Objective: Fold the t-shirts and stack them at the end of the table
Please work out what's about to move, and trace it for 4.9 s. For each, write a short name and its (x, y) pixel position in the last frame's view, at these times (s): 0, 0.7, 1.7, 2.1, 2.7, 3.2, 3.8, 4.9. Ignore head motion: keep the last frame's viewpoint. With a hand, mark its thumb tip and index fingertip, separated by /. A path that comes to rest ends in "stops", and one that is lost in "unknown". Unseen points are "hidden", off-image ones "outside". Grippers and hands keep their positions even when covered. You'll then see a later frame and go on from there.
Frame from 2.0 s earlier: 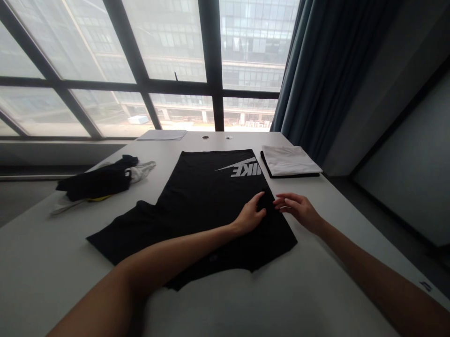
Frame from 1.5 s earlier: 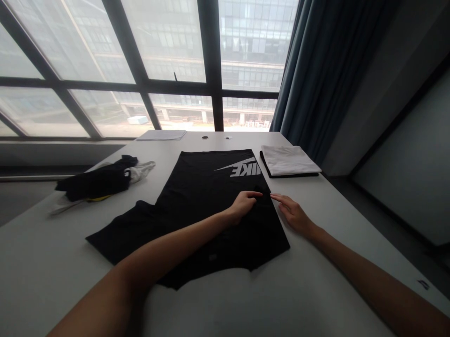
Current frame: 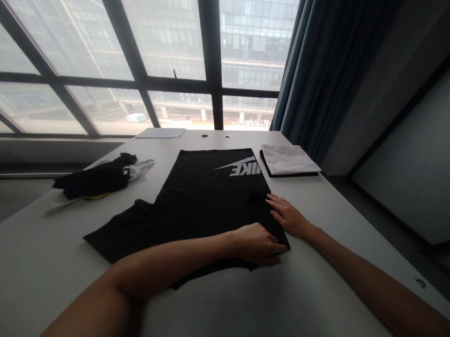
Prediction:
left hand: (280, 262)/(286, 253) (272, 238)/(272, 237) (267, 222)/(267, 202) (269, 224)/(268, 201) (269, 223)/(268, 201) (266, 219)/(266, 199) (266, 219)/(262, 197) (281, 257)/(287, 253)
right hand: (272, 211)/(264, 201) (270, 215)/(263, 202) (279, 248)/(264, 210) (271, 220)/(264, 202) (271, 212)/(266, 199) (270, 213)/(266, 197) (273, 207)/(271, 193) unknown

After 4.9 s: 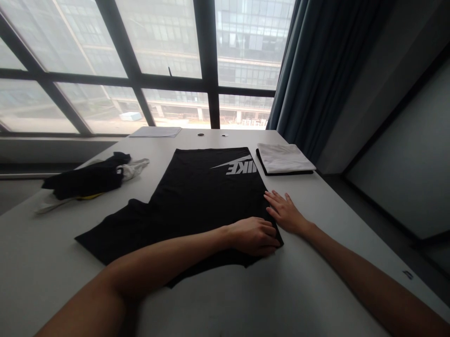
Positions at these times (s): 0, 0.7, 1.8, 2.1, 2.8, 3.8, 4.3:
left hand: (276, 253)/(281, 250) (275, 253)/(281, 252) (271, 254)/(281, 256) (271, 266)/(284, 265) (262, 219)/(266, 202) (276, 235)/(275, 240) (277, 234)/(273, 238)

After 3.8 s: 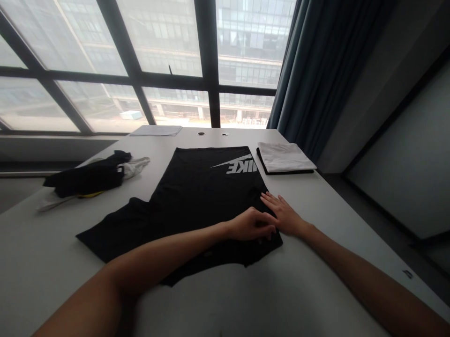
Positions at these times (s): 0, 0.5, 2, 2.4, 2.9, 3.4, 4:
right hand: (264, 214)/(259, 198) (264, 214)/(259, 198) (267, 205)/(265, 190) (266, 205)/(265, 192) stops

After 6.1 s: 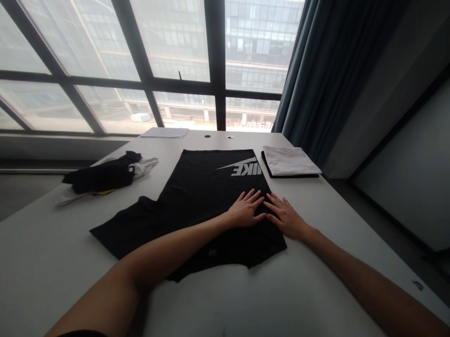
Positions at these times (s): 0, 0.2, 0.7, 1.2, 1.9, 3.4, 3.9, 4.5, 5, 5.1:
black Nike t-shirt: (214, 204) (213, 204) (214, 204) (216, 209) (218, 208) (222, 208) (223, 207) stops
left hand: (267, 216)/(266, 197) (267, 217)/(264, 196) (268, 217)/(264, 196) (241, 202)/(241, 185) (123, 225)/(112, 213) (156, 233)/(167, 220) (152, 224)/(163, 214) (165, 213)/(171, 200) (178, 228)/(181, 208) (178, 229)/(181, 209)
right hand: (266, 215)/(262, 201) (268, 212)/(265, 198) (268, 212)/(265, 197) (254, 200)/(248, 189) (174, 233)/(169, 221) (179, 224)/(171, 209) (181, 221)/(182, 224) (183, 229)/(174, 223) (190, 226)/(177, 222) (190, 226)/(177, 221)

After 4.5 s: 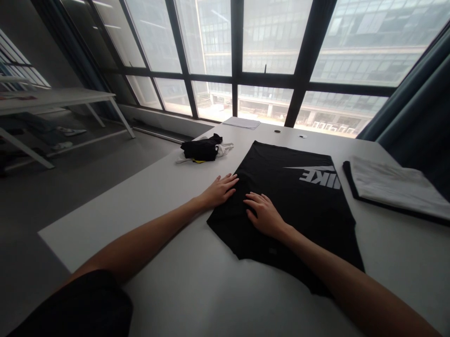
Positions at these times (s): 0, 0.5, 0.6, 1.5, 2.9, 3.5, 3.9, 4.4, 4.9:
left hand: (236, 190)/(240, 181) (244, 207)/(248, 191) (243, 208)/(248, 191) (230, 184)/(231, 183) (241, 203)/(245, 187) (242, 199)/(246, 184) (244, 204)/(248, 187) (239, 191)/(242, 180) (241, 195)/(246, 183)
right hand: (248, 210)/(242, 202) (254, 210)/(243, 201) (254, 210)/(243, 201) (251, 207)/(245, 200) (253, 203)/(252, 193) stops

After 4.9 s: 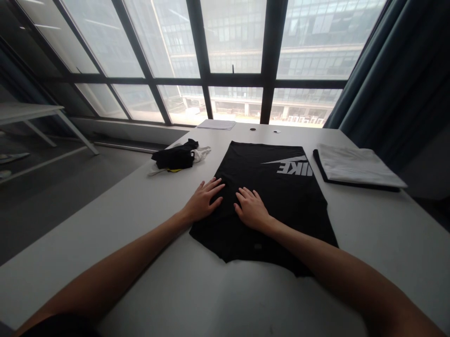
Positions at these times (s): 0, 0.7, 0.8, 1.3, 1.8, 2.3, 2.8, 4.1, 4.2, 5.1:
right hand: (235, 204)/(235, 193) (235, 204)/(235, 193) (235, 204)/(235, 193) (235, 204)/(235, 193) (235, 203)/(235, 193) (235, 203)/(235, 193) (254, 189)/(250, 179) (286, 216)/(281, 204) (286, 217)/(281, 204) (299, 240)/(289, 232)

